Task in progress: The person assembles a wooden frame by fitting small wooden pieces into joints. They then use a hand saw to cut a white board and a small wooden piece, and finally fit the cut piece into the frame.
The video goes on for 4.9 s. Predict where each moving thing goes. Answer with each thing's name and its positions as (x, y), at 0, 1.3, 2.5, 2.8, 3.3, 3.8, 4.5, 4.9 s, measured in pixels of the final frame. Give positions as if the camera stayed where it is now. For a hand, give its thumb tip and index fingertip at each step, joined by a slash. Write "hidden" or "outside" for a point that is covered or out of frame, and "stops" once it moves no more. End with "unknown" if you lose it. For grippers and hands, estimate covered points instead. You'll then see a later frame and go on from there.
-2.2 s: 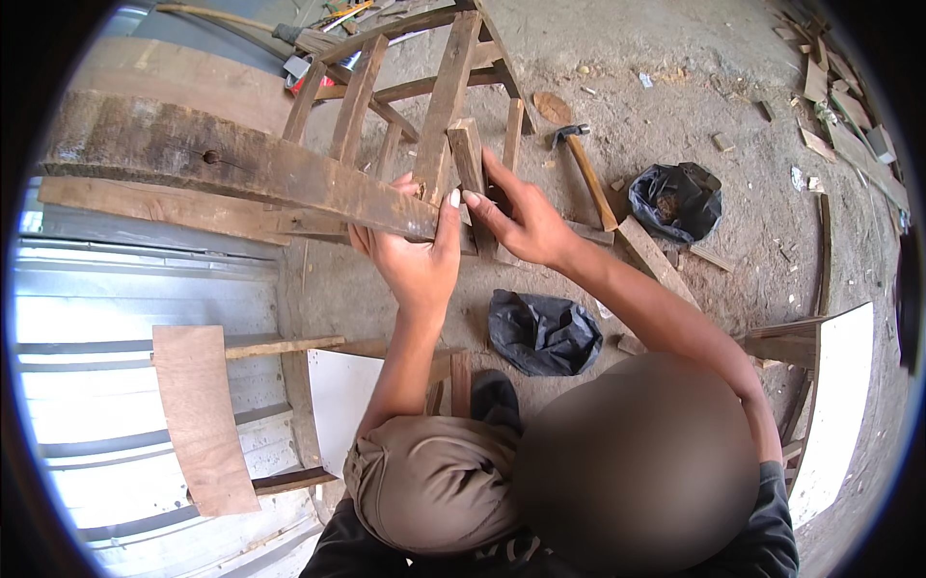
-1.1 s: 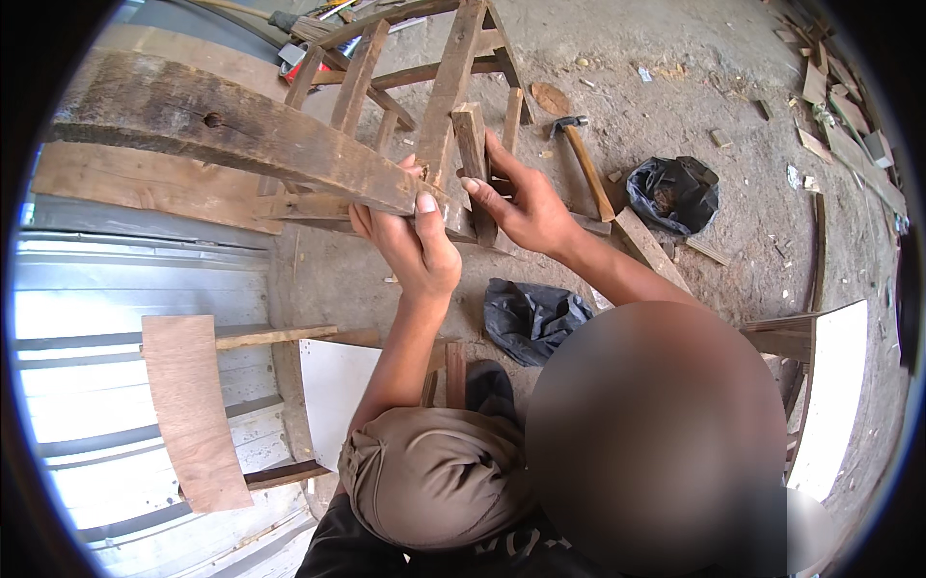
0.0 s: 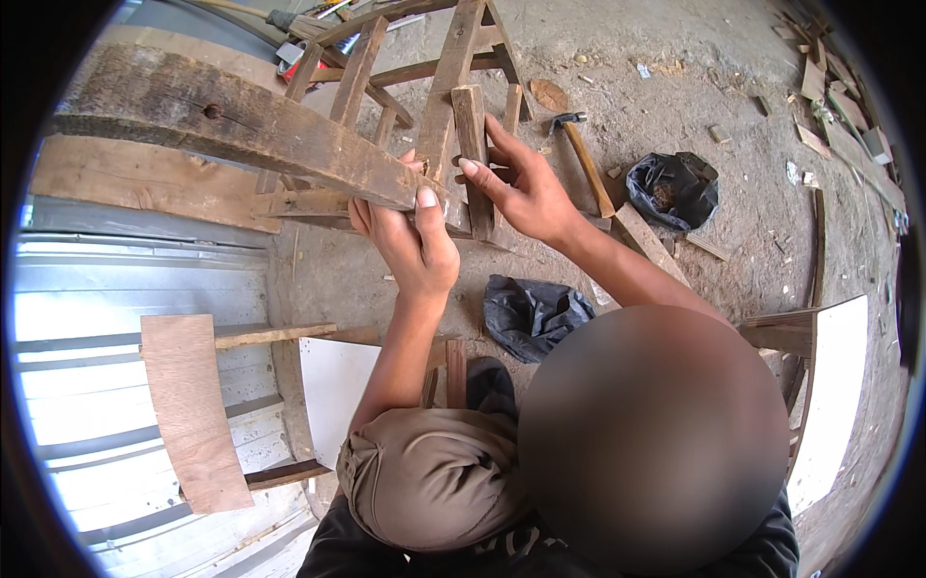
short wooden piece: (473, 152) (474, 161) (476, 150) (479, 155) (464, 167) (478, 159) (466, 163) (461, 169)
left hand: (429, 193)/(416, 162) (432, 92)/(436, 121) (491, 106)/(491, 111) (488, 118)/(490, 125) (481, 119)/(482, 125) (416, 46)/(479, 86) (479, 124)/(463, 106) (471, 126)/(454, 108)
right hand: (466, 170)/(480, 121) (468, 174)/(461, 149) (456, 179)/(460, 198) (469, 180)/(463, 190) (489, 158)/(447, 204) (501, 148)/(459, 192) (490, 155)/(446, 204) (485, 157)/(441, 185)

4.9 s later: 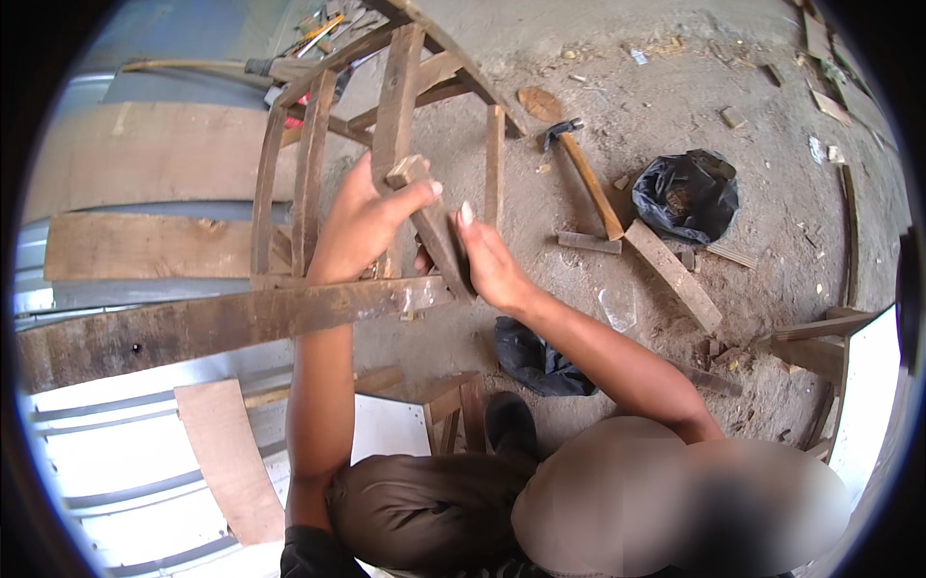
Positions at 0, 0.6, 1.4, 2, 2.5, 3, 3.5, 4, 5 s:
left hand: (432, 187)/(417, 163) (448, 180)/(435, 157) (452, 177)/(437, 160) (449, 175)/(440, 161) (448, 178)/(439, 159) (448, 181)/(434, 152) (452, 177)/(446, 158) (449, 174)/(445, 160) (446, 185)/(440, 168)
right hand: (459, 211)/(425, 241) (481, 212)/(437, 257) (478, 208)/(438, 253) (472, 212)/(436, 251) (474, 211)/(434, 257) (479, 213)/(438, 256) (471, 205)/(453, 234) (470, 209)/(453, 237) (492, 230)/(469, 248)

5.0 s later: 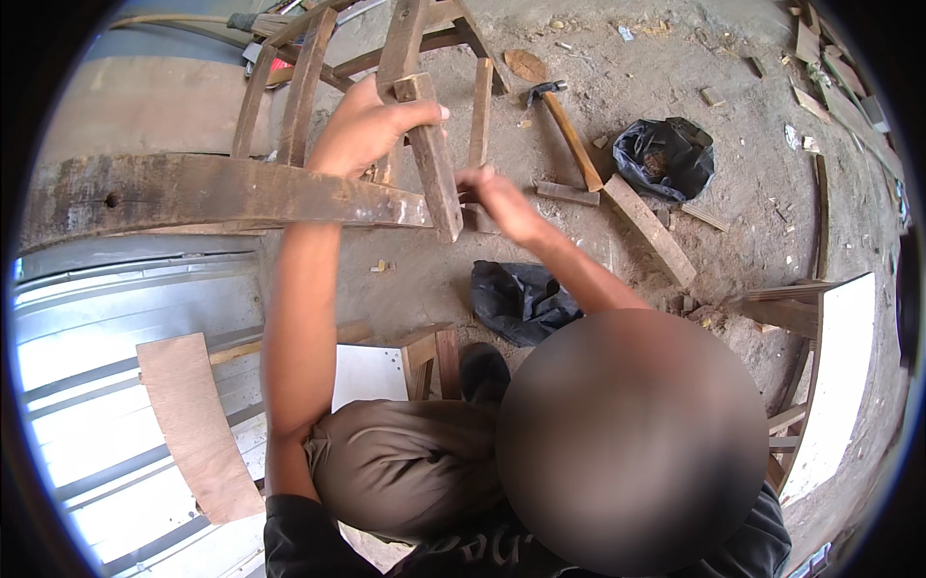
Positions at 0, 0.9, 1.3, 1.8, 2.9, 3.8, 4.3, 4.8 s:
short wooden piece: (431, 156) (442, 160) (442, 164) (441, 161) (443, 154) (427, 157) (413, 165) (412, 166)
black plastic bag: (521, 301) (587, 262) (593, 218) stops
long metal nail: hidden hidden hidden hidden (453, 275) (448, 170) (456, 182) (462, 183)
left hand: (445, 112)/(437, 100) (445, 107)/(439, 93) (451, 101)/(448, 82) (448, 102)/(441, 93) (456, 102)/(456, 76) (445, 121)/(419, 109) (437, 126)/(408, 105) (432, 128)/(405, 101)
right hand: (479, 168)/(451, 190) (607, 231)/(608, 221) (637, 195)/(640, 192) (480, 281)/(475, 271) (483, 274)/(470, 265) (467, 181)/(449, 177) (438, 254)/(445, 204) (435, 253)/(449, 207)

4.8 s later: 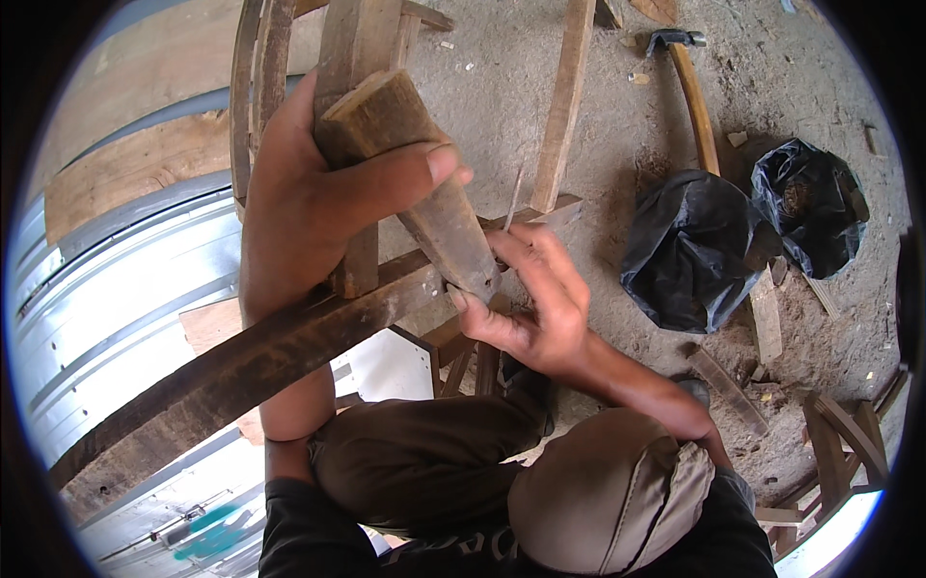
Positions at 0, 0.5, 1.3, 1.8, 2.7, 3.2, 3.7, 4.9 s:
short wooden piece: (422, 195) (427, 194) (424, 194) (425, 194) (428, 194) (428, 192) (437, 187) (456, 166)
long metal nail: (515, 198) (514, 197) (496, 222) hidden hidden hidden hidden hidden
left hand: (434, 164)/(409, 78) (448, 150)/(423, 95) (455, 167)/(424, 103) (456, 172)/(428, 109) (450, 165)/(429, 107) (452, 164)/(432, 106) (458, 157)/(431, 92) (440, 106)/(440, 60)
right hand: (460, 301)/(488, 240) (466, 294)/(490, 236) (520, 226)/(494, 201) (501, 231)/(462, 223) (534, 238)/(482, 227) (524, 225)/(469, 220) (566, 210)/(521, 196) (484, 241)/(466, 189)

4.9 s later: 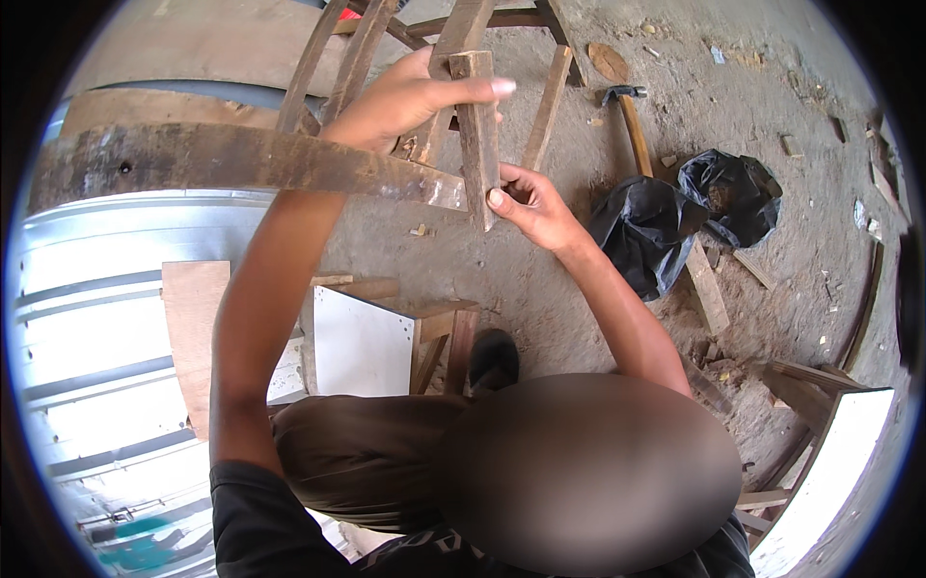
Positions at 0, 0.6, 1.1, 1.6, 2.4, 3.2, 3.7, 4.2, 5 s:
short wooden piece: (477, 139) (489, 132) (482, 122) (483, 128) (499, 132) (503, 132) (505, 134) (502, 127) (498, 130)
left hand: (492, 84)/(483, 71) (493, 231)/(438, 182) (501, 161)/(455, 163) (501, 165)/(449, 164) (509, 180)/(472, 166) (506, 179)/(470, 161) stops
right hand: (486, 198)/(469, 174) (490, 195)/(473, 172) (487, 198)/(477, 170) (531, 167)/(516, 153) (513, 198)/(483, 185) (512, 198)/(489, 188) (519, 224)/(491, 194) (539, 190)/(515, 179) (497, 196)/(477, 180)

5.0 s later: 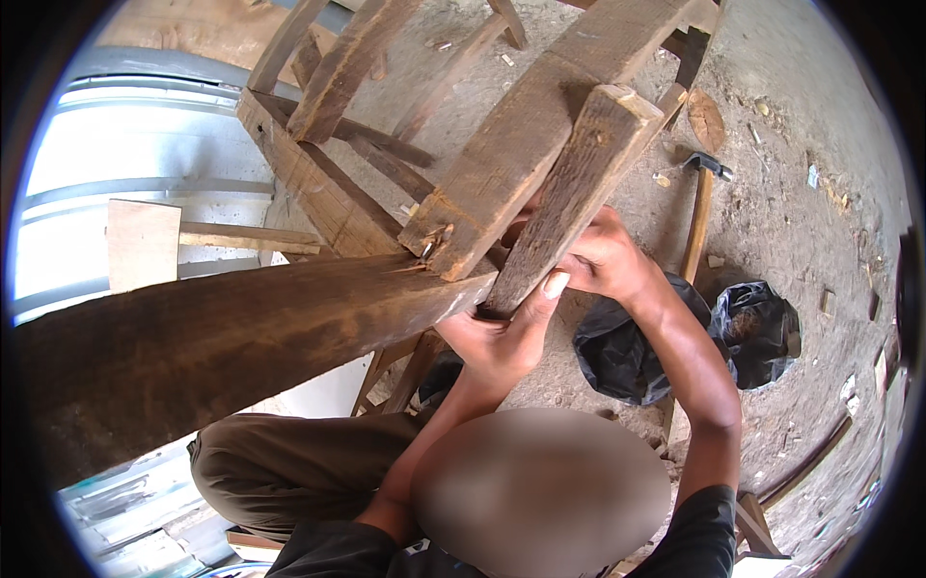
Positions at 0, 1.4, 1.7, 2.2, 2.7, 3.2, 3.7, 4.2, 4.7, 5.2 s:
short wooden piece: (573, 195) (557, 181) (552, 177) (565, 170) (571, 158) (584, 157) (583, 170) (591, 161) (670, 172) (661, 172)
left hand: (555, 276)/(504, 224) (554, 256)/(501, 203) (555, 245)/(483, 205) (564, 239)/(502, 200) (572, 219)/(497, 192) (573, 228)/(502, 204) (576, 221)/(507, 192) (566, 224)/(509, 187) (664, 238)/(602, 205) (660, 228)/(592, 189)
right hand: (526, 263)/(511, 239) (605, 246)/(600, 233) (627, 192)/(623, 165) (600, 153)/(571, 136) (611, 150)/(584, 129) (640, 146)/(646, 109) (594, 210)/(642, 151) (497, 263)/(641, 161) (569, 313)/(714, 162) (664, 205)/(661, 160)

